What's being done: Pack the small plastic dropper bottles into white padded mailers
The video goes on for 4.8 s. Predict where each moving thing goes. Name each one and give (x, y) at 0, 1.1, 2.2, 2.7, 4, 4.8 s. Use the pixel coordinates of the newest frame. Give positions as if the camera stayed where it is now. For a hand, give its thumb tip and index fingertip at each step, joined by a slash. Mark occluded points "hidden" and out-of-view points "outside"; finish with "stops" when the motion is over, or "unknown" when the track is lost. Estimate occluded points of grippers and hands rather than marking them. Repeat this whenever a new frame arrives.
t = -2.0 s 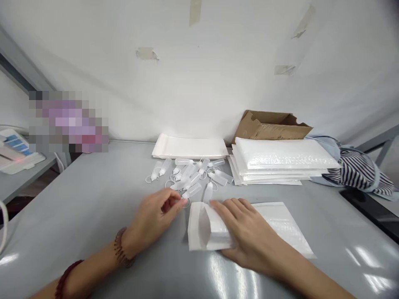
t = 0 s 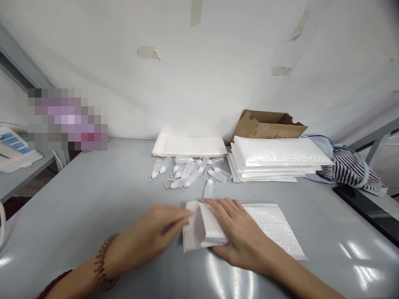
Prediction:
white padded mailer: (242, 228) (247, 216) (233, 233) (231, 237) (230, 235) (232, 227)
small plastic dropper bottle: (166, 164) (166, 164) (166, 164) (166, 164) (159, 167) (185, 217)
right hand: (215, 243)/(202, 204) (240, 236)/(221, 193) (215, 252)/(201, 208) (218, 257)/(201, 208) (220, 250)/(205, 205) (219, 238)/(209, 198)

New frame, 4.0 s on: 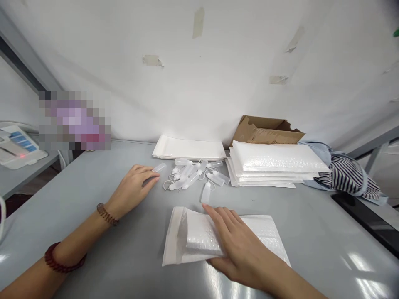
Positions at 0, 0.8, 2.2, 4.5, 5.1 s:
white padded mailer: (226, 238) (227, 231) (229, 236) (303, 273) (297, 277)
small plastic dropper bottle: (158, 169) (181, 217) hidden hidden hidden
left hand: (161, 178)/(162, 176) (184, 217)/(184, 217) (186, 226)/(190, 237) (168, 200)/(182, 193) (171, 200)/(180, 194)
right hand: (215, 254)/(202, 208) (214, 242)/(206, 201) (213, 252)/(200, 207) (291, 228)/(271, 199) (290, 250)/(297, 205)

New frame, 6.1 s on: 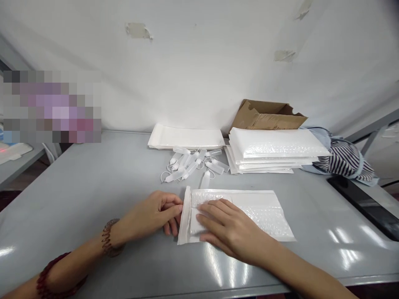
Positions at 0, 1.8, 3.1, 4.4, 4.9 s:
white padded mailer: (234, 216) (243, 217) (282, 199) (284, 193) (284, 193)
left hand: (187, 209)/(187, 218) (201, 245)/(203, 239) (264, 199)/(260, 203) (182, 146)/(179, 143) (180, 147)/(178, 143)
right hand: (201, 239)/(198, 221) (202, 230)/(194, 198) (348, 230)/(332, 228) (216, 242)/(228, 256) (217, 240)/(228, 257)

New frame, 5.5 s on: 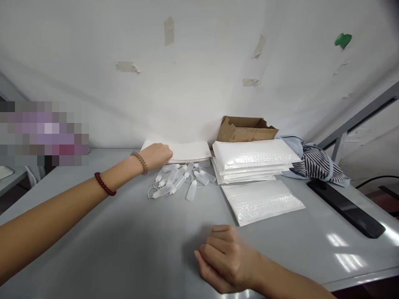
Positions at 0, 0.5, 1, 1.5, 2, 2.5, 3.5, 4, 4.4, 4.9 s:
white padded mailer: (177, 151) (188, 179) (206, 225) (216, 221) (221, 222) (225, 222) (226, 219) (223, 218) (218, 228) (218, 229)
small plastic dropper bottle: (161, 192) (161, 192) (161, 192) (161, 192) (161, 192) (161, 192) (162, 192) (174, 223) hidden hidden
right hand: (201, 252)/(212, 271) (224, 256)/(217, 255) (204, 265)/(191, 213) (222, 243)/(201, 203) (210, 252)/(202, 204) (208, 245)/(197, 205) (216, 230)/(201, 202) (215, 229)/(200, 199) (209, 243)/(192, 210) (209, 244)/(190, 212)

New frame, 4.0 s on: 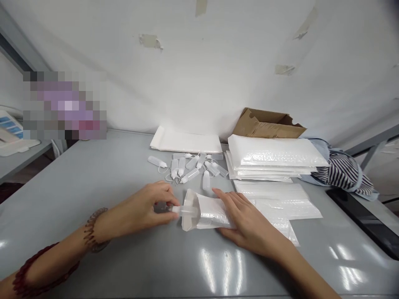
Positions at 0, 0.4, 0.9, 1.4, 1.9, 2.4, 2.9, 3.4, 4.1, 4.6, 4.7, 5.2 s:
white padded mailer: (237, 213) (231, 223) stops
small plastic dropper bottle: (156, 162) (156, 162) (156, 162) (156, 162) (155, 166) (152, 167) (172, 208) hidden hidden hidden hidden hidden
left hand: (176, 213)/(179, 214) (190, 225)/(185, 233) (189, 229)/(183, 248) (157, 171)/(166, 167) (155, 170)/(156, 167) (152, 172)/(152, 162) (173, 213)/(176, 207) (177, 226)/(188, 229) (180, 244)/(197, 257) (164, 185)/(178, 186) (162, 180)/(177, 173) (164, 180)/(177, 168)
right hand: (224, 222)/(212, 191) (217, 234)/(204, 201) (217, 235)/(202, 202) stops

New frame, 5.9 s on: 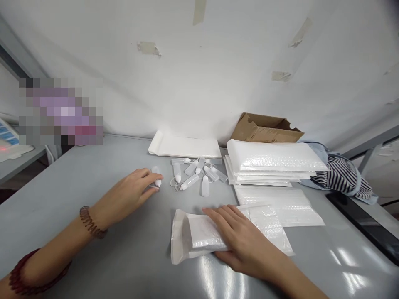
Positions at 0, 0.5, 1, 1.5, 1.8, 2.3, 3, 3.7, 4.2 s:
white padded mailer: (230, 233) (230, 232) (230, 233) (229, 234) (228, 235) (227, 236) (228, 235) (290, 255) (271, 252)
small plastic dropper bottle: (156, 175) (149, 176) (173, 232) hidden hidden hidden hidden hidden hidden
small plastic dropper bottle: (177, 171) (177, 171) (177, 171) (177, 171) (177, 171) (179, 170) (168, 176) (166, 184) (169, 185)
left hand: (158, 186)/(162, 181) (152, 183)/(150, 185) (172, 243)/(173, 239) (191, 247)/(181, 258) (186, 242)/(173, 260) (166, 185)/(183, 180) (165, 183)/(164, 186) (164, 180)/(162, 181) (164, 182)/(161, 182)
right hand: (217, 244)/(202, 211) (217, 244)/(202, 211) (214, 243)/(202, 210) (215, 246)/(199, 212) (212, 248)/(199, 212) (211, 248)/(197, 215) (212, 246)/(199, 212) (278, 235)/(267, 206) (261, 228)/(263, 191)

